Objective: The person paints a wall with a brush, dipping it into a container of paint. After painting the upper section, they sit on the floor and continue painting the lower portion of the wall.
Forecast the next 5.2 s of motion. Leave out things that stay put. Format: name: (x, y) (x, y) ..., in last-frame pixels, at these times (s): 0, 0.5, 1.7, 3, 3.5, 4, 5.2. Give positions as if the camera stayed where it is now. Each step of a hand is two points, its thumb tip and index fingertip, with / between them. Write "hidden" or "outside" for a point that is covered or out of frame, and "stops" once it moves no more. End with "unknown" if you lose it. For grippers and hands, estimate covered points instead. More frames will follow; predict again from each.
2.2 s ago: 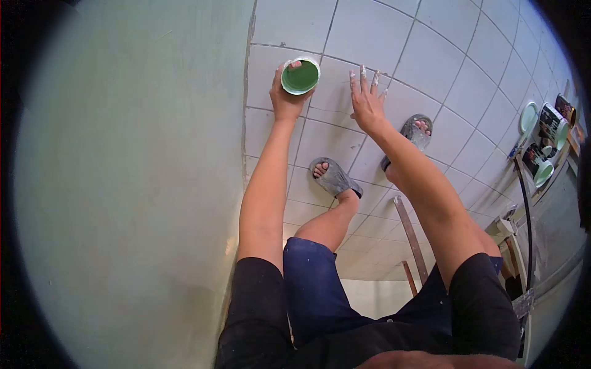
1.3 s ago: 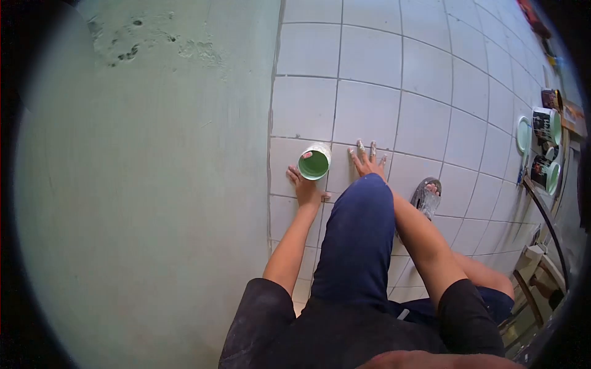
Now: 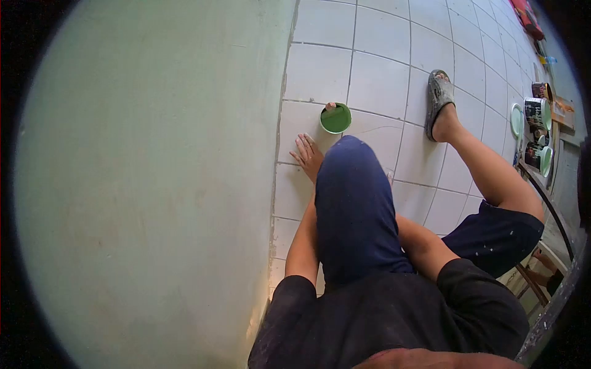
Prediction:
left hand: (316, 145)/(303, 133) (331, 217)/(307, 209) (313, 223)/(297, 218) (361, 178)/(356, 154) unknown
right hand: (362, 194)/(365, 174) (363, 194)/(367, 172) (354, 162)/(362, 143) (421, 64)/(420, 58) unknown

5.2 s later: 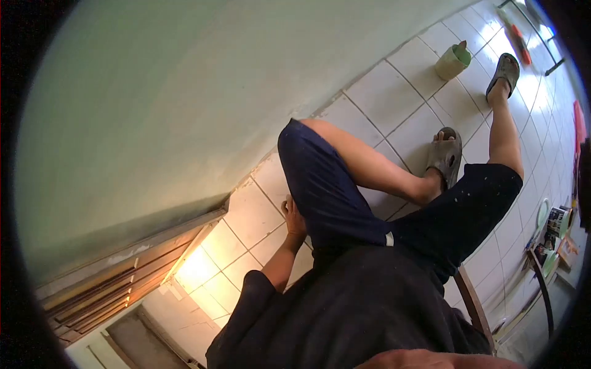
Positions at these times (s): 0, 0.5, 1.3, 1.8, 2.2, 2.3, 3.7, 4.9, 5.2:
white plastic cup of green paint: (452, 63) (452, 63) (452, 63) (452, 63) (453, 61) (452, 59) (382, 175) (384, 155) (387, 155)
paint-covered flat paintbrush: (461, 48) (461, 48) (461, 48) (461, 48) (460, 48) (460, 46) (364, 172) (411, 169) (402, 177)
left hand: (306, 207)/(300, 194) (309, 206)/(299, 195) (309, 205)/(298, 197) (308, 204)/(297, 197) (302, 204)/(295, 192) (304, 204)/(296, 192) (403, 197)/(354, 164) (388, 179)/(370, 142) (388, 182)/(373, 144)
right hand: (496, 112)/(498, 115) (472, 121)/(473, 111) (380, 76)/(400, 82) (444, 75)/(467, 78) (436, 65)/(450, 63) (436, 64)/(453, 65) (386, 219)/(368, 161) (419, 171)/(420, 154) (417, 187)/(417, 174)

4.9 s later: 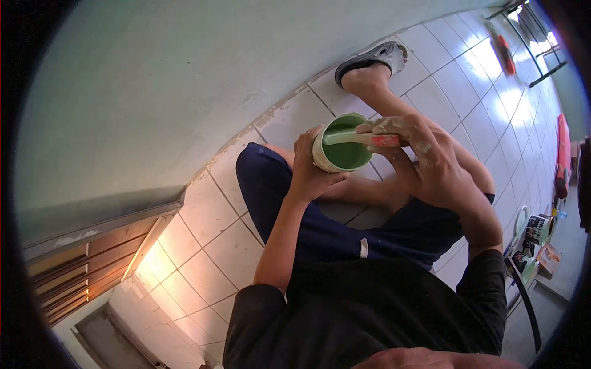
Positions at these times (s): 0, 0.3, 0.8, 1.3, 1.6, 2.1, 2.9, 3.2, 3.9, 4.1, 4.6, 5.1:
white plastic cup of green paint: (343, 145) (342, 145) (338, 146) (340, 148) (341, 147) (330, 145) (296, 175) (268, 184) (221, 180) (209, 183) (198, 199) (204, 206)
paint-covered flat paintbrush: (360, 138) (330, 156) (307, 155) (329, 143) (322, 151) (332, 134) (274, 211) (300, 144) (246, 136) (221, 152) (186, 197) (189, 211)
left hand: (348, 173)/(328, 130) (348, 176)/(331, 132) (350, 180)/(332, 135) (352, 177)/(337, 134) (354, 180)/(335, 137) (347, 176)/(323, 130) (335, 186)/(308, 137) (315, 187)/(284, 142) (275, 179)/(232, 152) (261, 180)/(220, 157) (244, 194)/(210, 173) (240, 202)/(214, 188)
right hand: (378, 154)/(378, 130) (376, 175)/(374, 156) (369, 179)/(373, 159) (379, 147)/(381, 131) (376, 156)/(373, 143) (376, 126)/(381, 110) (346, 160)/(345, 156) (360, 95)/(371, 71) (316, 96)/(303, 96) (289, 115)/(283, 107) (250, 166)/(248, 147) (251, 191)/(242, 174)

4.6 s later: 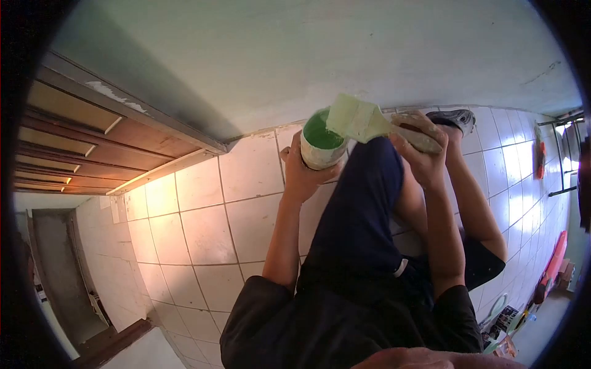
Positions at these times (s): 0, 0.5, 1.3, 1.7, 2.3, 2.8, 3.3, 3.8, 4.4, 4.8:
white plastic cup of green paint: (323, 140) (299, 156) (247, 183) (239, 187) (241, 187) (239, 185) (241, 183) (244, 183) (254, 177) (243, 179)
paint-covered flat paintbrush: (373, 124) (332, 144) (309, 117) (265, 123) (252, 136) (350, 116) (321, 105) (272, 116) (409, 101) (301, 125)
left hand: (341, 164)/(315, 130) (316, 173)/(294, 148) (268, 189)/(242, 178) (262, 189)/(239, 179) (263, 188)/(240, 178) (262, 186)/(239, 176) (265, 184)/(242, 174) (269, 184)/(245, 172) (279, 180)/(259, 169) (268, 183)/(243, 171)
right hand: (389, 140)/(396, 126) (355, 164)/(353, 146) (311, 132)/(309, 129) (278, 132)/(276, 130) (264, 145)/(267, 145) (340, 132)/(337, 128) (332, 125)/(328, 115) (290, 128)/(285, 127) (394, 108)/(392, 110) (307, 138)/(307, 134)

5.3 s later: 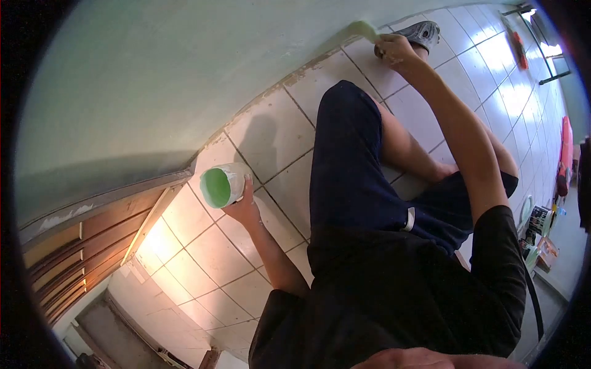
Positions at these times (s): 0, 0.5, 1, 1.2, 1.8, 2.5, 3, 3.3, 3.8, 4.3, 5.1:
white plastic cup of green paint: (223, 185) (228, 185) (238, 175) (238, 173) (244, 177) (262, 185) (264, 180) (258, 181) (264, 176) (268, 163) (267, 171)
paint-covered flat paintbrush: (368, 33) (270, 83) (376, 28) (368, 21) (332, 36) (258, 81) (358, 32) (262, 100) (374, 31) (306, 58) (360, 23)
left hand: (247, 176)/(222, 176) (255, 177)/(227, 174) (263, 169)/(235, 164) (265, 167)/(238, 161) (268, 171)/(241, 166) (286, 181)/(259, 173) (289, 178)/(261, 169) (283, 176)/(256, 168) (287, 173)/(258, 163) (293, 166)/(263, 153) (293, 171)/(264, 160)
right hand: (368, 45)/(364, 42) (279, 98)/(278, 91) (375, 36)/(372, 35) (361, 34)/(360, 34) (345, 53)/(338, 42) (278, 93)/(272, 81) (348, 44)/(347, 43) (274, 111)/(270, 106) (381, 45)/(376, 38) (304, 79)/(304, 74) (355, 40)/(354, 39)

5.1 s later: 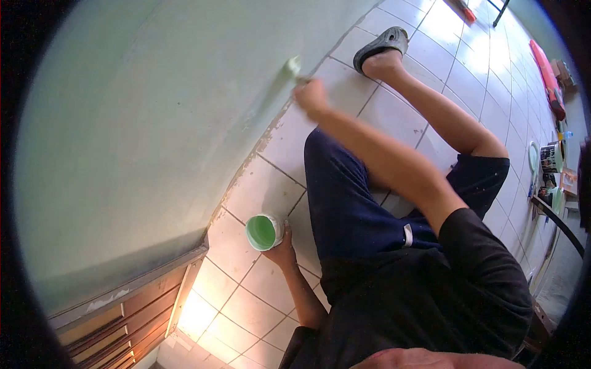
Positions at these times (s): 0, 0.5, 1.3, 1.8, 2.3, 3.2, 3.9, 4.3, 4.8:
white plastic cup of green paint: (265, 232) (268, 234) (268, 237) (270, 235) (267, 231) (270, 216) (270, 215) (268, 216) (277, 218)
paint-covered flat paintbrush: (295, 71) (251, 128) (229, 160) (287, 76) (289, 90) (347, 49) (326, 52) (339, 37) (339, 35)
left hand: (287, 225)/(260, 223) (290, 228)/(262, 224) (289, 230)/(262, 228) (290, 229)/(267, 226) (289, 224)/(262, 221) (293, 211)/(264, 206) (292, 210)/(263, 205) (290, 211)/(261, 206) (299, 214)/(272, 208)
right hand: (297, 89)/(297, 88) (268, 136)/(262, 128) (248, 169)/(240, 158) (288, 97)/(289, 87) (302, 99)/(297, 93) (341, 61)/(339, 59) (320, 66)/(319, 65) (332, 52)/(332, 50) (332, 50)/(331, 54)

